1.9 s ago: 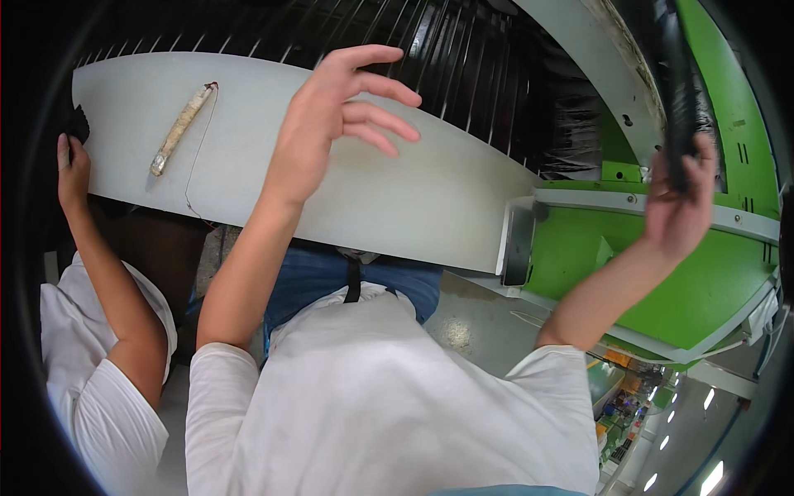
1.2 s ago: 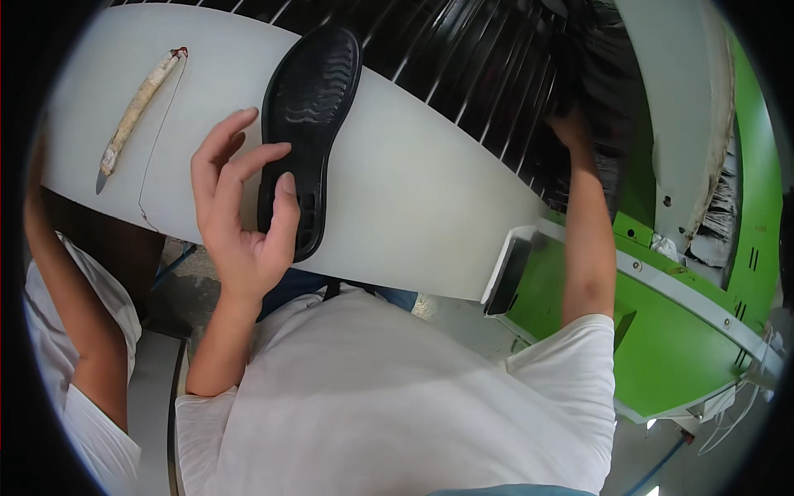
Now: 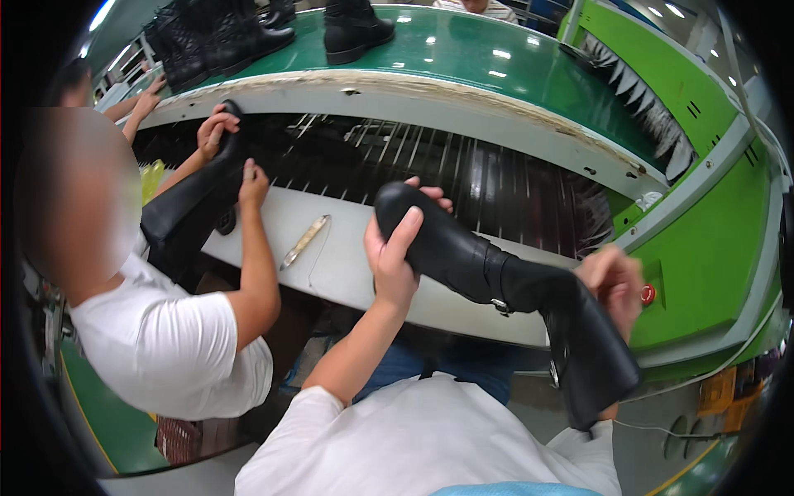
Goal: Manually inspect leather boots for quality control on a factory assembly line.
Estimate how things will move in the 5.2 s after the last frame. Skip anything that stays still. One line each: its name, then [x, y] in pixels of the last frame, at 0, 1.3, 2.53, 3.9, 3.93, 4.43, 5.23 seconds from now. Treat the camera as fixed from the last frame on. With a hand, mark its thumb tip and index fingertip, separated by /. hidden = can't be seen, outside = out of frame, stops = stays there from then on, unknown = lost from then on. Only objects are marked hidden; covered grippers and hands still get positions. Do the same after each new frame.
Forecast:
tall black leather boot with buckles: [521, 283] [538, 296] [547, 351] [501, 348] [501, 347] [541, 348] [539, 363]
left hand: [412, 210]/[409, 179] [458, 227]/[462, 217] [587, 327]/[571, 323] [451, 216]/[443, 193] [439, 214]/[426, 189] [496, 212]/[476, 113] [413, 198]/[411, 183]
right hand: [600, 274]/[588, 273] [478, 314]/[495, 304] [523, 254]/[477, 265] [521, 279]/[470, 282] [522, 279]/[471, 282] [547, 273]/[491, 275] [542, 291]/[486, 301]

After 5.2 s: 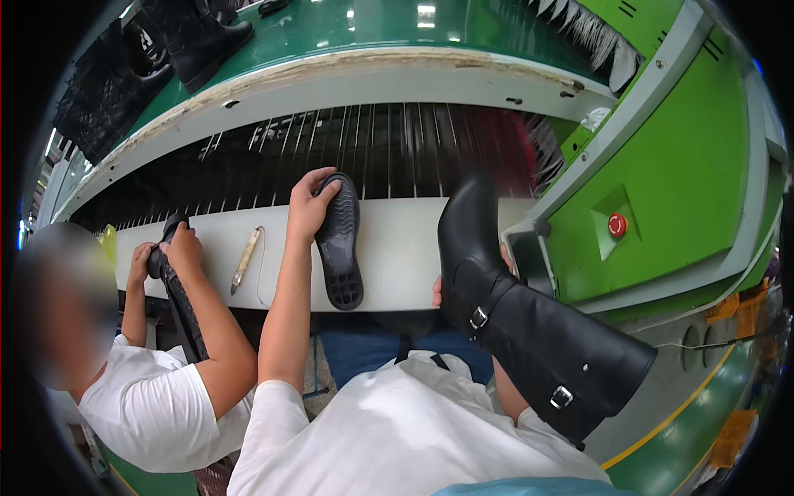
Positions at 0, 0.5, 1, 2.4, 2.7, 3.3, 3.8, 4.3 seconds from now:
black rubber sole: [339, 242] [383, 254] [373, 245] [368, 249] [369, 249] [382, 208] [398, 227] hidden
tall black leather boot with buckles: [515, 320] [455, 347] [444, 345] [438, 359] [439, 359] [439, 362] [446, 366] hidden
left hand: [337, 181]/[333, 166] [402, 195]/[411, 178] [326, 173]/[410, 171] [419, 247]/[400, 192] [419, 248]/[401, 195] [413, 256]/[396, 195] [419, 282]/[394, 213] [419, 295]/[401, 230]
right hand: [500, 242]/[439, 268] [473, 272]/[407, 284] [458, 267]/[404, 285] [458, 287]/[398, 302] [458, 287]/[398, 302] [457, 291]/[398, 294] [449, 307]/[405, 290] [459, 293]/[425, 286]

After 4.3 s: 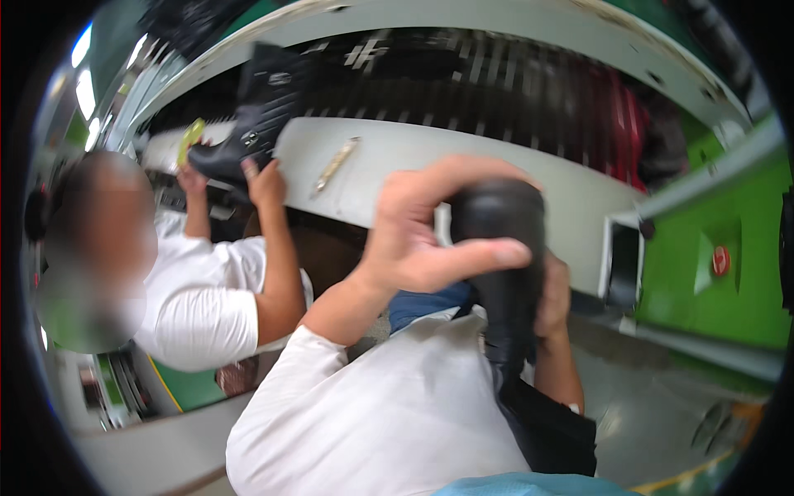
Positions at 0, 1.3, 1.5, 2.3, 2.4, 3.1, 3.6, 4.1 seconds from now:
black rubber sole: hidden [502, 214] [489, 220] [502, 273] [491, 267] [484, 271] [503, 264] [531, 280]
tall black leather boot with buckles: hidden [545, 305] [555, 304] [499, 191] [492, 193] [495, 202] [499, 193] [499, 180]
left hand: [514, 257]/[516, 175] [459, 274]/[468, 216] [456, 269]/[467, 232] [463, 285]/[451, 250] [467, 282]/[455, 247] [479, 287]/[474, 241] [478, 277]/[472, 248] [472, 296]/[470, 274]
right hand: [549, 268]/[516, 247] [570, 254]/[560, 225] [574, 256]/[560, 222] [558, 208]/[574, 209] [530, 241]/[545, 211] [496, 278]/[496, 256] [532, 219]/[544, 184] [548, 202]/[566, 170]

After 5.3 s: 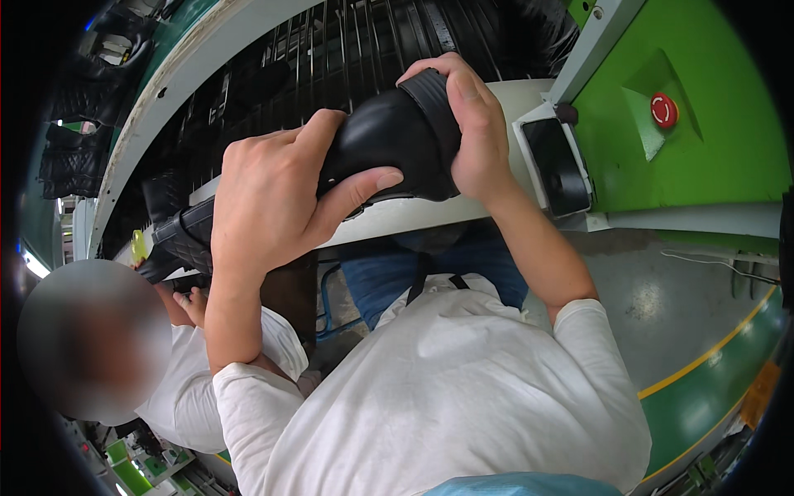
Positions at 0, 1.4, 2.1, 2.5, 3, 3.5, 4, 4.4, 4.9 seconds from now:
black rubber sole: [434, 118] [470, 189] [450, 208] [453, 201] [376, 241] [407, 238] [408, 241] [411, 230] [418, 283]
tall black leather boot with buckles: [341, 155] [371, 168] [388, 168] [358, 159] [351, 156] [393, 162] [396, 163] [391, 157] [385, 161]
left hand: [384, 180]/[335, 125] [364, 241]/[362, 206] [413, 234]/[382, 184] [412, 230]/[379, 183] [383, 246]/[323, 204] [387, 249]/[367, 214] [389, 237]/[368, 217] [390, 235]/[369, 216] [383, 280]/[353, 264]
right hand: [450, 73]/[409, 82] [411, 266]/[377, 230] [452, 209]/[433, 153] [482, 193]/[460, 144] [368, 262]/[300, 221] [415, 231]/[405, 217] [409, 226]/[404, 187] [406, 222]/[396, 140] [409, 218]/[412, 170]

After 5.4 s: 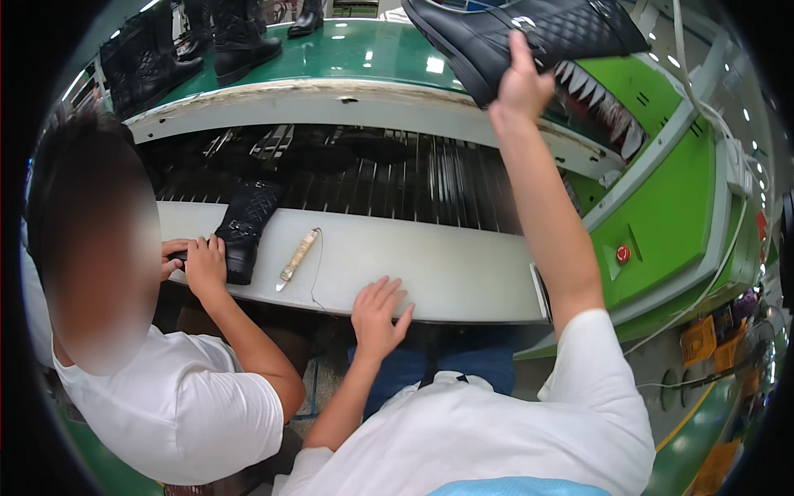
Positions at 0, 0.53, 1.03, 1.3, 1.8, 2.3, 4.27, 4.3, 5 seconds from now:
black rubber sole: [449, 56] [393, 64] stops
tall black leather boot with buckles: [527, 31] outside outside [406, 10] [382, 24] [402, 44] stops
black rubber sole: hidden [544, 91] [544, 91] [544, 91] [544, 91] hidden [439, 274] [439, 275] [449, 286]
left hand: [407, 307]/[401, 293] [413, 309]/[407, 295] outside outside outside [431, 16]/[413, 8] [453, 238]/[448, 233] [452, 241]/[447, 236] [463, 252]/[457, 246]
right hand: [515, 34]/[522, 35] [381, 38]/[421, 31] outside outside [406, 7]/[399, 11] [530, 90]/[554, 89] [488, 156]/[485, 142] unknown

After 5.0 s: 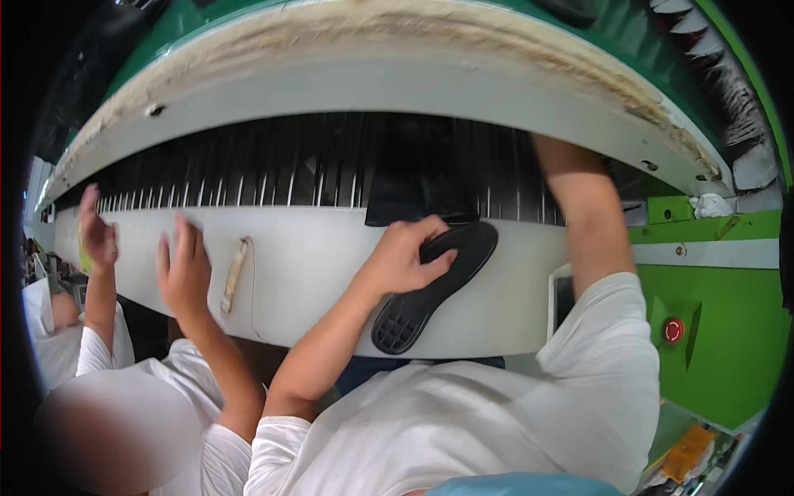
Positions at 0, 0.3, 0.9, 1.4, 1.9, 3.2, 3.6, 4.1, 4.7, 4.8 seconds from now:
black rubber sole: [432, 288] [441, 298] [436, 294] [434, 269] [396, 268] [415, 296] [415, 296] [415, 296] [413, 288] [417, 297]
tall black leather boot with buckles: [422, 171] [422, 171] [480, 167] [524, 167] [509, 403] [506, 373] [519, 352] [568, 344] [512, 383] [505, 387]
left hand: [452, 254]/[444, 241] [459, 266]/[453, 250] [457, 265]/[450, 251] [456, 247]/[446, 233] [410, 228]/[401, 222] [521, 256]/[506, 185] [579, 261]/[570, 225] [450, 206]/[418, 166] [407, 202]/[400, 185] [413, 200]/[411, 187]

